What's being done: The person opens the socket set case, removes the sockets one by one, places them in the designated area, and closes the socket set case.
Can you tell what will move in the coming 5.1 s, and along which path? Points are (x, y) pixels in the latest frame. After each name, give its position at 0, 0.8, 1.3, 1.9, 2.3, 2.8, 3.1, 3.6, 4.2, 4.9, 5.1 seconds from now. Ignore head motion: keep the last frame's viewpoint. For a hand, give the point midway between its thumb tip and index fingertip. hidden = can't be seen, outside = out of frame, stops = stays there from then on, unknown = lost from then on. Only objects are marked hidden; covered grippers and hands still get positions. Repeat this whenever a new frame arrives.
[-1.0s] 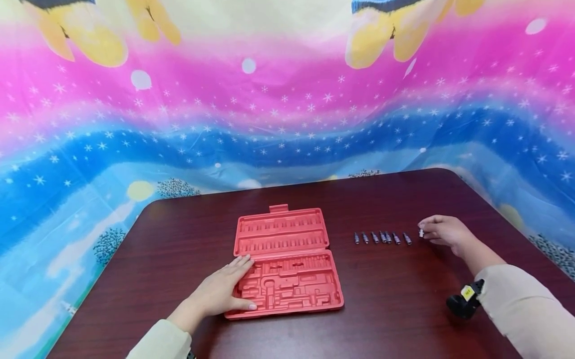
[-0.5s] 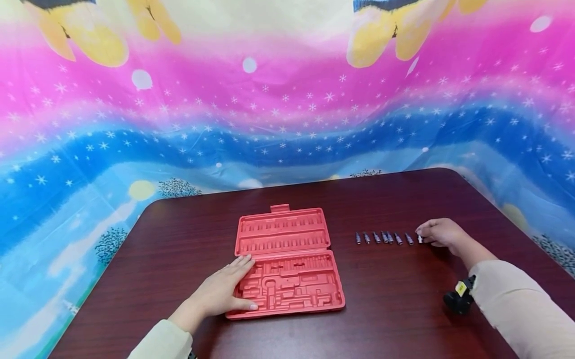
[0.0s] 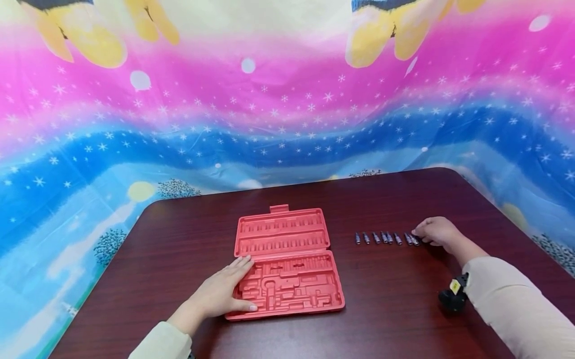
red plastic socket set case: (285, 262) (285, 262) (285, 262) (285, 262) (285, 262) (284, 259) (283, 256) (279, 256) (278, 265) (278, 274) (279, 274)
right hand: (417, 235) (407, 239) (400, 229) (347, 221) (328, 218) (323, 211) (321, 201) (318, 198) (323, 230) (325, 255) (322, 260)

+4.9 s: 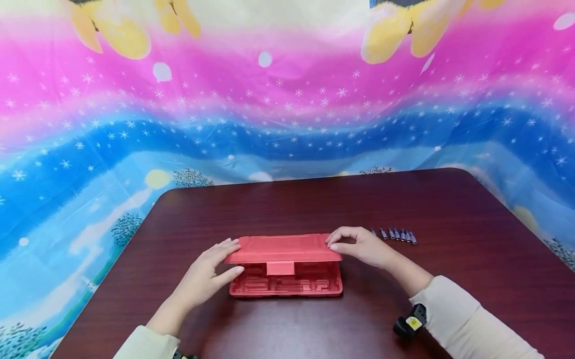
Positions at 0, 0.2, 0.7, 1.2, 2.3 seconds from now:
left hand: (244, 258) (251, 264) (273, 279) (281, 283) (291, 282)
right hand: (332, 248) (330, 252) (328, 272) (329, 277) (330, 277)

